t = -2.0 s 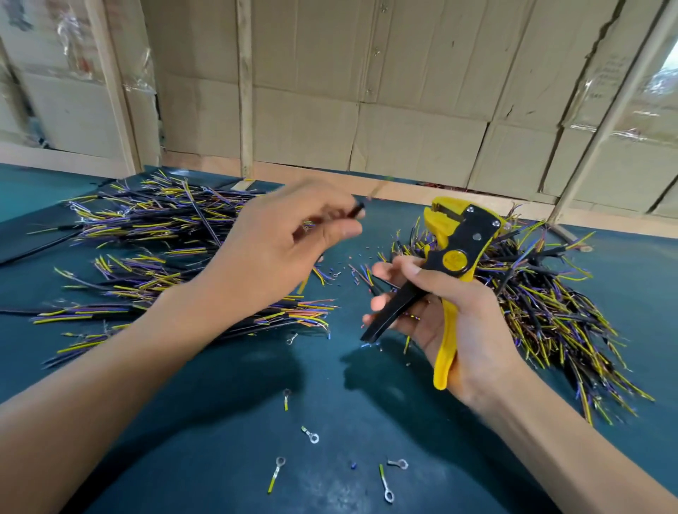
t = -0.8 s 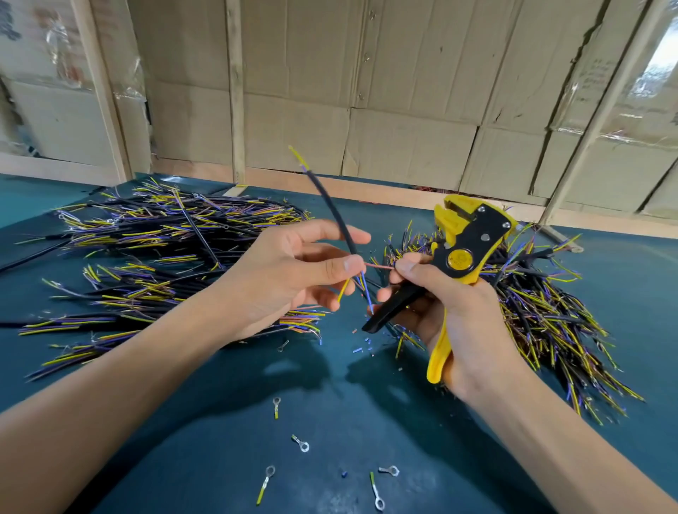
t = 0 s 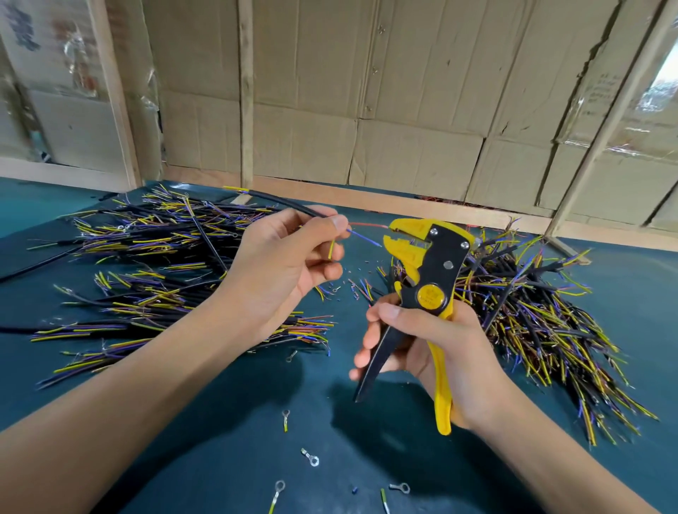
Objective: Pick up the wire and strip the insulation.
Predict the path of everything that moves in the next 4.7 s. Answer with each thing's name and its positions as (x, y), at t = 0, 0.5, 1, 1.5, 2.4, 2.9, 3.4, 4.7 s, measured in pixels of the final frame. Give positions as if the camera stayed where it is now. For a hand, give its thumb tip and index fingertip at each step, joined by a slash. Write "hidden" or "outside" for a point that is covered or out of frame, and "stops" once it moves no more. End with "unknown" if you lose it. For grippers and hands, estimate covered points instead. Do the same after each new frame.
yellow and black wire stripper: (426, 302) (421, 306) (422, 309) (439, 301) (431, 302) (438, 294) (471, 288) (451, 288)
short black cable with colored cores: (307, 211) (299, 204) (296, 212) (290, 220) (299, 219) (317, 170) hidden hidden
left hand: (343, 226)/(338, 225) (338, 218)/(335, 213) (347, 227)/(343, 223) (354, 233)/(342, 227) (352, 242)/(338, 230) (342, 221)/(341, 202) (387, 270)/(411, 242) (316, 243)/(334, 243)
right hand: (376, 316)/(363, 322) (372, 321)/(360, 327) (368, 324)/(368, 335) (402, 332)/(407, 348) (395, 324)/(391, 343) (413, 281)/(384, 303) (446, 276)/(409, 294) (404, 287)/(393, 293)

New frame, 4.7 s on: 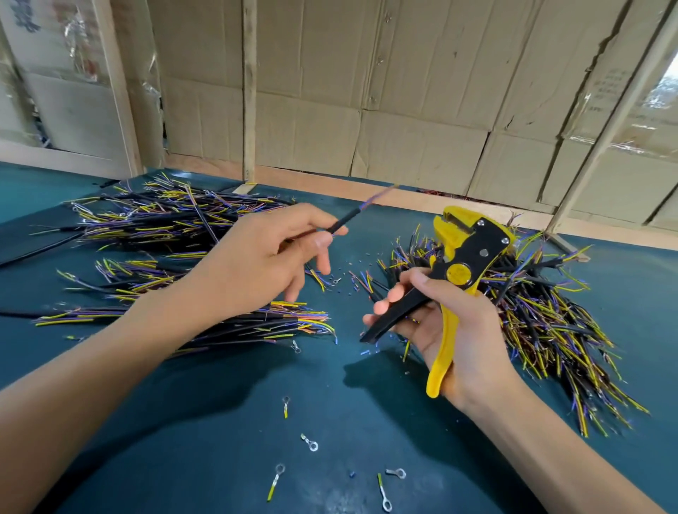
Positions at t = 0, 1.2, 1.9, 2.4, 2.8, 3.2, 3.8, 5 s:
yellow and black wire stripper: (452, 282) (432, 296) (410, 312) (412, 315) (414, 313) (428, 293) (410, 305) (408, 313)
short black cable with colored cores: (323, 234) (310, 268) (290, 274) (291, 272) (290, 272) (278, 243) (289, 256) hidden
left hand: (319, 234)/(337, 234) (351, 254)/(350, 269) (342, 273)/(331, 281) (340, 270)/(319, 279) (339, 268)/(325, 277) (325, 233)/(322, 238) (323, 232)/(338, 225) (366, 265)/(375, 240)
right hand: (406, 279)/(394, 285) (380, 303)/(370, 312) (363, 332)/(355, 341) (368, 336)/(376, 348) (374, 346)/(382, 353) (388, 307)/(376, 318) (366, 321)/(358, 332) (385, 297)/(367, 315)

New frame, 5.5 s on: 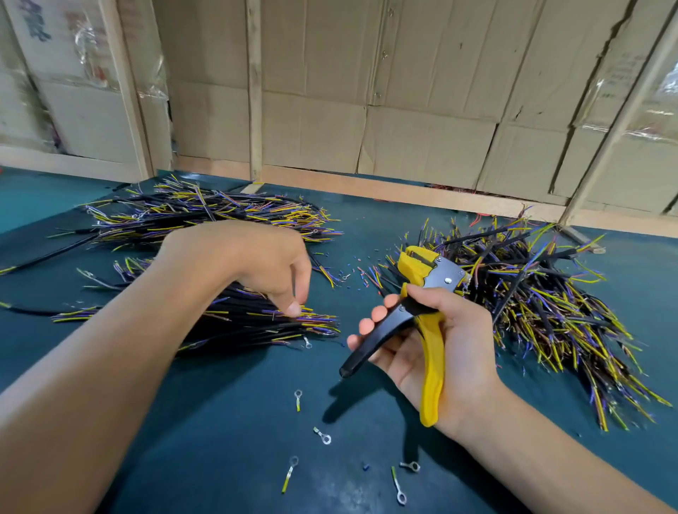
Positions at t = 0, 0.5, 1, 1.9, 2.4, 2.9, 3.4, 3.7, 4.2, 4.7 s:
yellow and black wire stripper: (422, 308) (414, 306) (427, 298) (433, 289) (443, 285) (451, 282) (438, 288) (431, 290) (437, 289) (450, 283)
short black cable with colored cores: hidden (244, 308) (304, 227) (345, 230) (354, 214) (354, 222) (359, 222) (370, 216) (378, 215) (372, 217)
left hand: (299, 317)/(302, 303) (268, 308)/(282, 305) (328, 209)/(335, 206) (347, 207)/(345, 195) (378, 259)/(378, 218) (372, 277)/(383, 231) (367, 279)/(387, 223) (372, 271)/(388, 224) (378, 273)/(389, 230) (367, 279)/(383, 252)
right hand: (399, 288)/(383, 306) (393, 290)/(378, 306) (402, 284)/(389, 294) (372, 311)/(378, 294) (382, 297)/(388, 286) (392, 293)/(401, 282) (375, 309)/(384, 298) (365, 324)/(381, 303) (371, 319)/(390, 306) (391, 297)/(404, 286)

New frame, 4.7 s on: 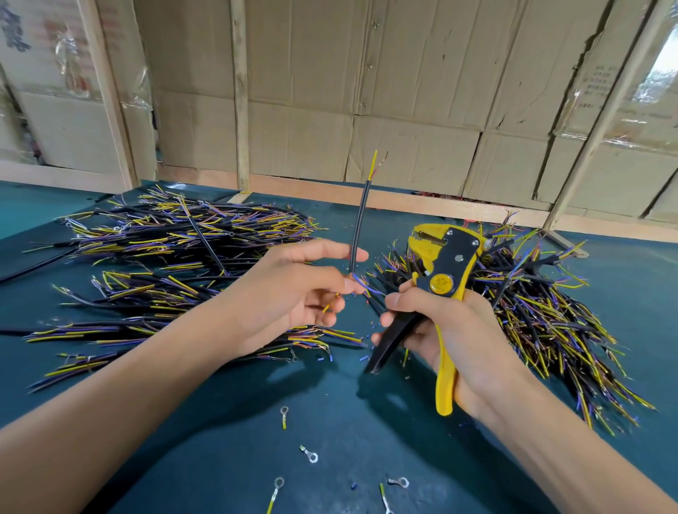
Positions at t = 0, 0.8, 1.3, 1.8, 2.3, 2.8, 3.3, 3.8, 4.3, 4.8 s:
yellow and black wire stripper: (436, 293) (422, 301) (417, 309) (424, 311) (417, 311) (417, 312) (418, 315) (423, 317) (417, 311) (413, 317)
short black cable with colored cores: (357, 228) (318, 198) (327, 191) (335, 201) (299, 205) (293, 208) (322, 222) (307, 218) (309, 189) hidden
left hand: (354, 290)/(369, 263) (347, 232)/(350, 230) (358, 243)/(358, 237) (358, 249)/(356, 248) (341, 218)/(332, 224) (336, 211)/(337, 211) (370, 235)/(358, 241) (374, 240)/(360, 246) (352, 223)/(346, 229) (300, 329)/(285, 321)
right hand: (378, 308)/(391, 296) (380, 315)/(369, 322) (376, 334)/(369, 337) (388, 348)/(390, 348) (377, 327)/(370, 330) (380, 321)/(375, 327) (382, 322)/(377, 334) (383, 331)/(383, 345) (379, 302)/(369, 316) (373, 309)/(366, 318)

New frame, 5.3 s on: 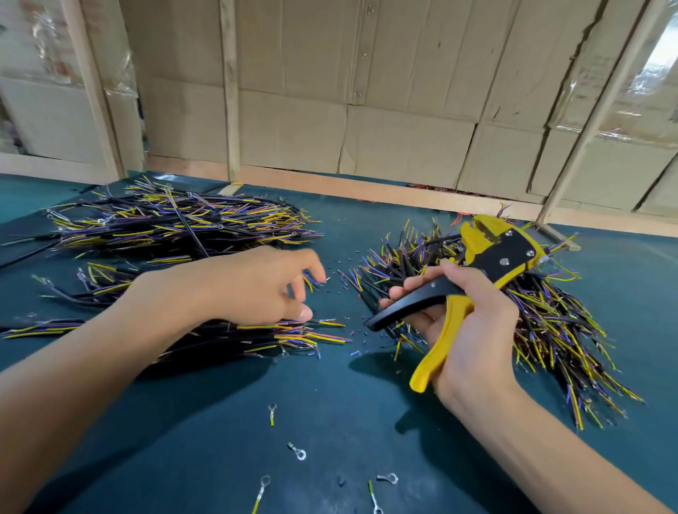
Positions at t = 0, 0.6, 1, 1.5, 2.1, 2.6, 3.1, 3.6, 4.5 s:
yellow and black wire stripper: (463, 285) (456, 273) (460, 268) (500, 257) (429, 286) (435, 285) (437, 284) (432, 285) (410, 311)
short black cable with colored cores: (270, 323) (317, 244) (352, 267) (380, 280) (349, 213) (321, 248) (315, 253) (309, 232) (299, 213)
left hand: (314, 313)/(321, 295) (339, 241)/(340, 239) (359, 263)/(368, 275) (359, 314)/(357, 324) (358, 266)/(369, 245) (363, 276)/(369, 279) (357, 293)/(355, 306) (353, 256)/(354, 273) (352, 231)/(357, 245)
right hand: (431, 265)/(422, 282) (406, 261)/(402, 272) (402, 264)/(409, 260) (435, 241)/(454, 242) (369, 300)/(386, 288) (378, 291)/(396, 284) (385, 284)/(400, 282) (377, 284)/(390, 286) (362, 306)/(366, 324)

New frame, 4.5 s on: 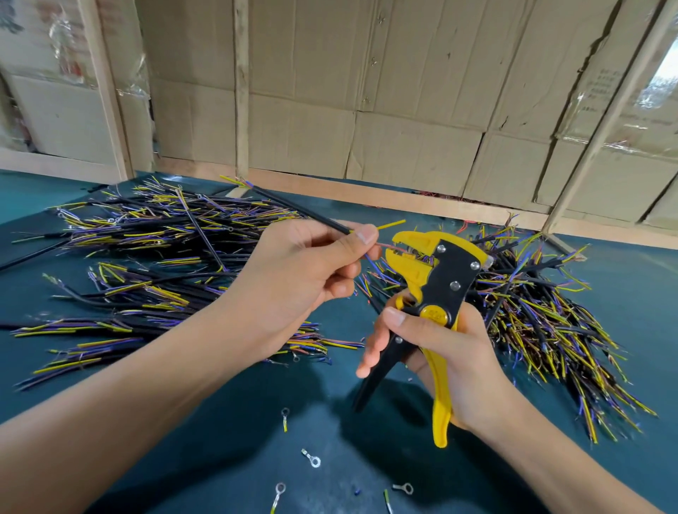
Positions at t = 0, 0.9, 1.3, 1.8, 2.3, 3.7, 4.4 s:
yellow and black wire stripper: (429, 319) (432, 321) (428, 325) (432, 322) (437, 318) (476, 287) (457, 296)
short black cable with colored cores: (318, 217) (295, 215) (284, 223) (292, 232) (341, 185) hidden hidden
left hand: (370, 237)/(374, 251) (362, 219)/(367, 226) (374, 217)/(368, 221) (386, 229)/(376, 230) (362, 232)/(335, 245) (351, 272)/(358, 262) (355, 282)/(358, 276)
right hand: (380, 313)/(384, 331) (386, 323)/(384, 327) (381, 326)/(379, 333) (397, 343)/(396, 343) (391, 326)/(388, 331) (413, 276)/(420, 277) (393, 295)/(415, 293)

